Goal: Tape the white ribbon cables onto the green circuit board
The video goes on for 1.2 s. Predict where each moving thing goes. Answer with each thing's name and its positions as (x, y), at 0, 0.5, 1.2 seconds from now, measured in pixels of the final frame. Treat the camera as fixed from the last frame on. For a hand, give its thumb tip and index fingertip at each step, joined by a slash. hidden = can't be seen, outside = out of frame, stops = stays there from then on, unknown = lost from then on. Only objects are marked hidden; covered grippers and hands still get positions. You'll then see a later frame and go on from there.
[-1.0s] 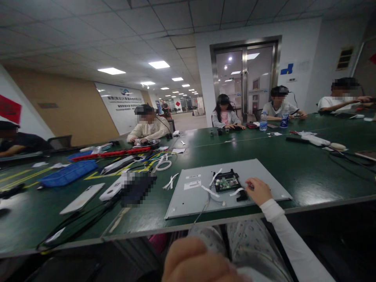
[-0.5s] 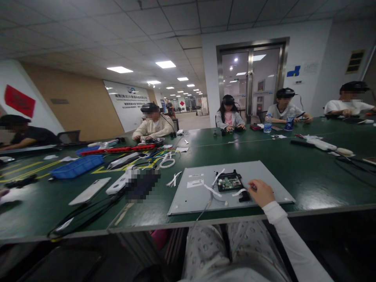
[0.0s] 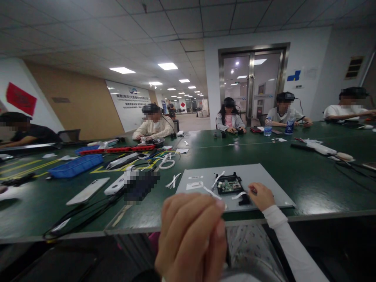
right hand: (251, 192)/(249, 189) (250, 192)/(248, 189) (257, 207)/(252, 190)

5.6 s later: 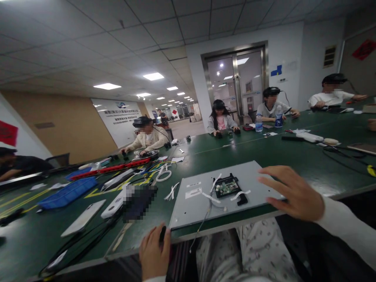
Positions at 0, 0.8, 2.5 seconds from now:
grey metal panel: (223, 193) (257, 177) (303, 156)
green circuit board in black frame: (226, 187) (257, 174) (292, 152)
white ribbon cable: (210, 197) (241, 182) hidden
white ribbon cable: (215, 183) (244, 170) (272, 145)
white ribbon cable: (240, 194) (269, 182) hidden
left hand: (170, 234)/(166, 225) (211, 196)/(210, 191) (158, 195)/(156, 189)
right hand: (265, 196)/(255, 179) (291, 192)/(282, 174) (296, 157)/(297, 156)

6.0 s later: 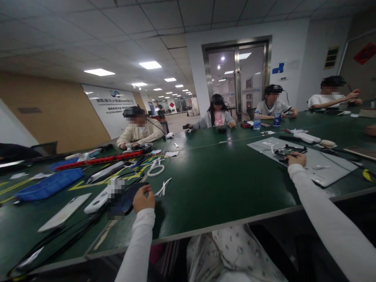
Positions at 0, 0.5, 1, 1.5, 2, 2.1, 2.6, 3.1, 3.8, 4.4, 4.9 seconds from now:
green circuit board in black frame: (290, 152) (295, 148) (297, 149) (252, 151) (219, 167) (220, 167) (223, 164) (223, 165) (221, 169) (214, 178) (214, 178)
white ribbon cable: hidden hidden hidden (233, 154) (202, 176) (205, 178) (208, 177) (208, 174) (170, 182) (178, 184) (177, 185)
left hand: (150, 192)/(149, 185) (150, 192)/(150, 186) (150, 192)/(150, 186) (156, 190)/(157, 184) (191, 178)/(193, 174) (193, 181)/(195, 177) (201, 181)/(203, 174) (204, 177)/(206, 175) (168, 186)/(169, 184) (173, 189)/(176, 186) (174, 188)/(175, 188)
right hand: (287, 157)/(294, 155) (296, 155)/(303, 154) (298, 154)/(307, 153) (261, 156)/(263, 153) (229, 169)/(230, 166) (230, 170)/(231, 166) (233, 167)/(234, 164) (233, 167)/(234, 164) (232, 169)/(232, 166) (223, 181)/(223, 172) (223, 182)/(222, 172)

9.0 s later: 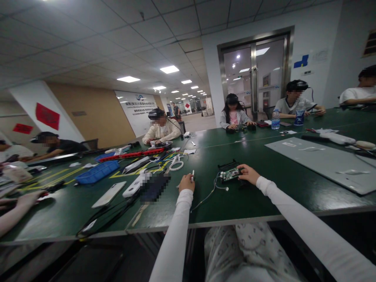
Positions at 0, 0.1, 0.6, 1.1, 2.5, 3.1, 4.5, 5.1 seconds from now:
grey metal panel: (323, 163) (323, 163) (323, 163) (323, 163) (317, 164) (311, 165) (284, 176) (270, 191)
green circuit board in black frame: (230, 173) (231, 173) (231, 174) (231, 174) (231, 178) (225, 175) hidden (205, 163)
white ribbon cable: (312, 149) (312, 149) (312, 149) (312, 149) (307, 152) (296, 153) (266, 160) (252, 175)
white ribbon cable: (352, 172) (352, 172) (352, 172) (352, 172) (343, 177) (329, 180) (310, 185) (312, 199)
left hand: (192, 182)/(193, 176) (192, 182)/(194, 176) (191, 181)/(194, 176) (202, 177)/(204, 173) (224, 187)/(223, 181) (217, 177)/(216, 173) unknown
right hand: (239, 177)/(238, 169) (239, 177)/(238, 169) (239, 178)/(238, 169) (242, 175)/(241, 167) (282, 169)/(288, 166) (269, 173)/(275, 169) (260, 200)/(257, 183) (277, 237)/(261, 217)

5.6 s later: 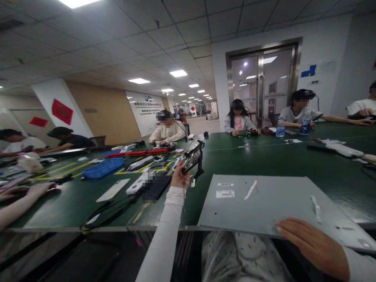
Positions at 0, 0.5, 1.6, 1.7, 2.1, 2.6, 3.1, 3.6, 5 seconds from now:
grey metal panel: (270, 205) (253, 194) (246, 191) stops
green circuit board in black frame: (193, 158) (211, 170) (253, 178) (253, 180) (251, 182) (251, 183) (248, 186) stops
white ribbon cable: (251, 190) (237, 182) (235, 180) (234, 180) (234, 179) (215, 166) (202, 178) stops
white ribbon cable: (316, 208) (288, 190) hidden hidden hidden hidden (283, 186) stops
left hand: (184, 165)/(183, 159) (200, 172)/(198, 166) (230, 176)/(230, 175) (231, 179)/(232, 177) (232, 180)/(233, 176) (214, 171)/(213, 168) (200, 182)/(201, 176) (200, 181)/(201, 175) (239, 196)/(241, 188)
right hand: (298, 247)/(279, 237) (277, 219)/(261, 213) (259, 172)/(259, 167) (259, 172)/(259, 167) (258, 174)/(258, 168) (258, 175)/(258, 169) (254, 181)/(254, 170) (288, 180)/(288, 175) (282, 179)/(282, 179)

